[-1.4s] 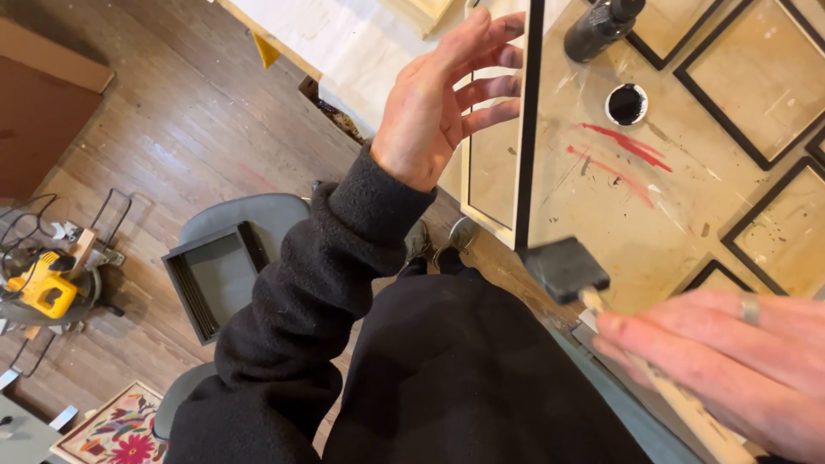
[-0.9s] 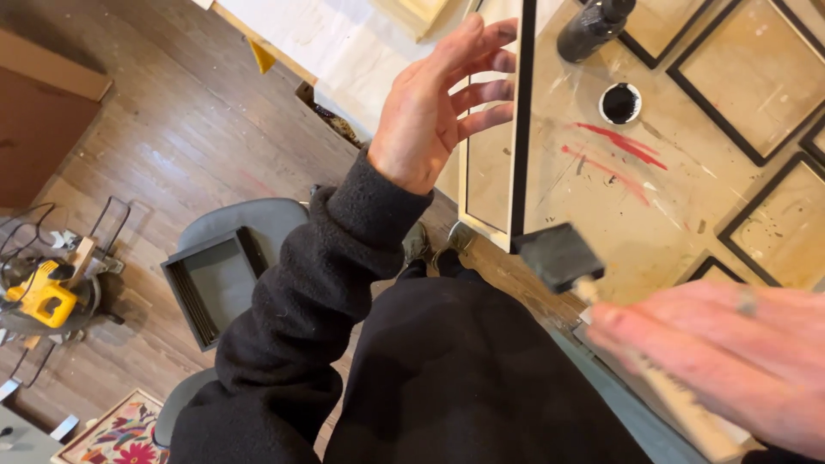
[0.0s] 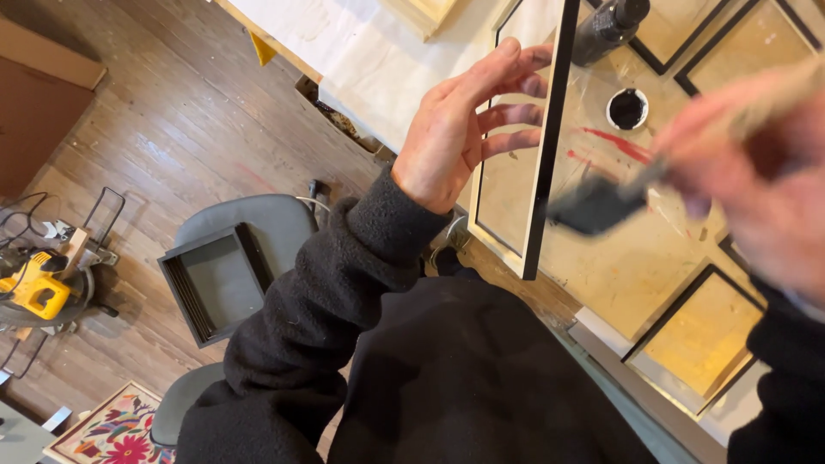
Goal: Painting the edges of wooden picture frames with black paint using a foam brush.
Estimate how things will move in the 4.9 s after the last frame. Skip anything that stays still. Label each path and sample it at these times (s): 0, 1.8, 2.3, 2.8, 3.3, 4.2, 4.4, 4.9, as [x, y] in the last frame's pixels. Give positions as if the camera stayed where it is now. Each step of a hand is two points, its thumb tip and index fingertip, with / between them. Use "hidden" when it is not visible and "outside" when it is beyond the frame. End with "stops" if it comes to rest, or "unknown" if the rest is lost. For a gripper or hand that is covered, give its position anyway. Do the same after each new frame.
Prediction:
black-painted wooden picture frame: [522, 122] [549, 140] [558, 173] [602, 210] [642, 252] [635, 263] stops
foam brush with wooden handle: [664, 168] hidden [675, 175] [714, 227] [778, 294] [820, 227] [809, 193] [685, 135]
left hand: [501, 55]/[548, 60] [549, 103]/[586, 117] [626, 122]/[642, 151] [713, 179]/[713, 202] [648, 199]/[652, 218] [637, 199]/[612, 195] [631, 202]/[606, 193] [566, 193]/[573, 162]
right hand: [683, 147]/[662, 149] outside [574, 198]/[669, 173] [622, 228]/[712, 224] [690, 283]/[782, 291] [783, 237]/outside [798, 201]/[814, 193] [708, 136]/[715, 144]

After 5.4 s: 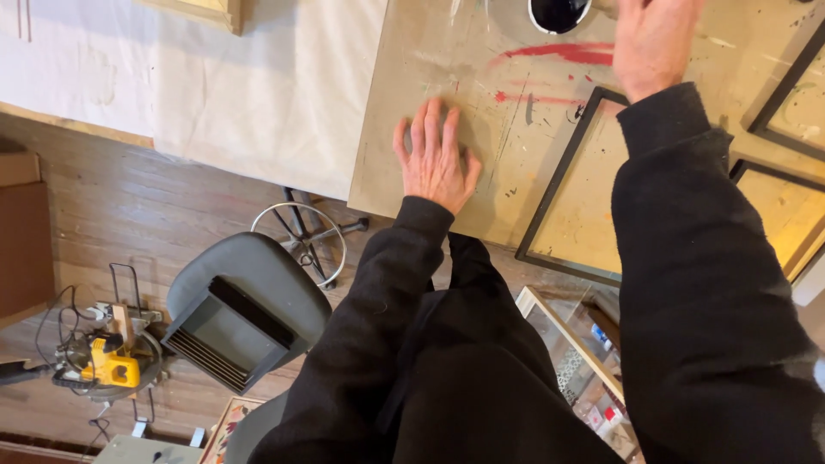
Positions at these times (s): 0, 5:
foam brush with wooden handle: [601, 6] [774, 184]
right hand: outside/[637, 4] [807, 189]/[791, 208]

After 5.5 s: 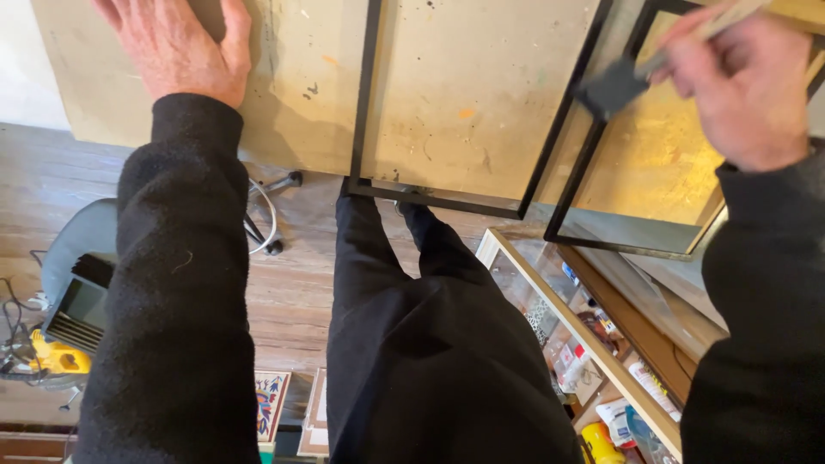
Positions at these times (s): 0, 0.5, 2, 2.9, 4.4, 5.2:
foam brush with wooden handle: [668, 55] [664, 56] [639, 4] [663, 38] [508, 276] [477, 283]
right hand: [697, 20]/[690, 55] [667, 45]/[657, 48] [730, 6]/[735, 14] [654, 61]/[660, 32] [491, 293]/[511, 281] [463, 286]/[483, 283]

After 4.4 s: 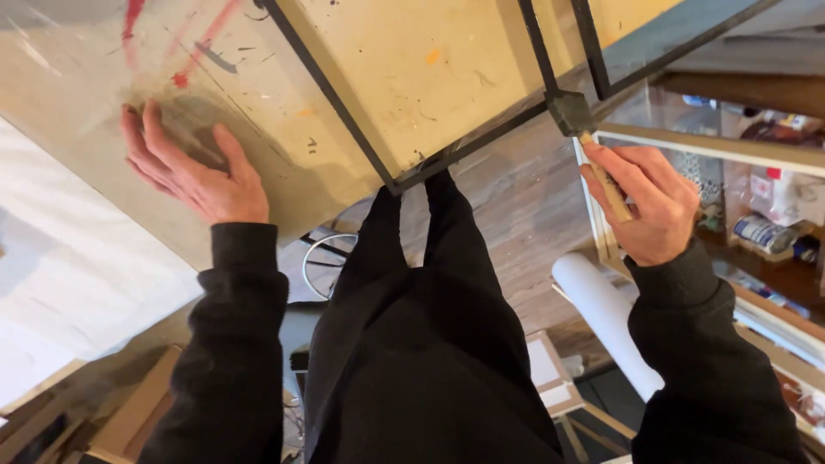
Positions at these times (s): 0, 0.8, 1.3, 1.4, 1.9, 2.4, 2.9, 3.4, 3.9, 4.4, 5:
foam brush with wooden handle: [590, 148] [567, 175] [584, 156] [548, 174] [510, 204] [483, 221] [449, 245] [438, 250] [419, 265] [417, 269] [432, 247]
left hand: [215, 128]/[157, 107] [235, 119]/[205, 77] [233, 123]/[206, 79] [232, 123]/[205, 81] [236, 125]/[207, 81] [238, 132]/[207, 84] [234, 129]/[195, 84] stops
right hand: [586, 175]/[594, 151] [558, 186]/[571, 171] [568, 172]/[580, 162] [543, 189]/[550, 173] [504, 218]/[514, 203] [475, 240]/[481, 225] [452, 258]/[450, 243] [439, 264]/[439, 244] [419, 274]/[420, 258] [410, 283]/[414, 265] [421, 263]/[424, 248]

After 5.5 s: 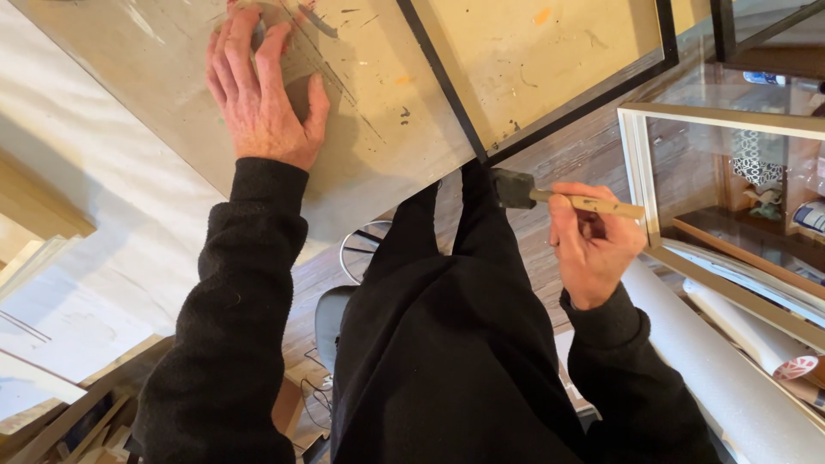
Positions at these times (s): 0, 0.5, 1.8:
foam brush with wooden handle: [558, 198] [567, 191] [773, 10]
left hand: [311, 82]/[280, 33] [312, 81]/[279, 32] [330, 95]/[307, 45]
right hand: [557, 198]/[558, 188] [574, 186]/[571, 177] [783, 0]/[764, 1]

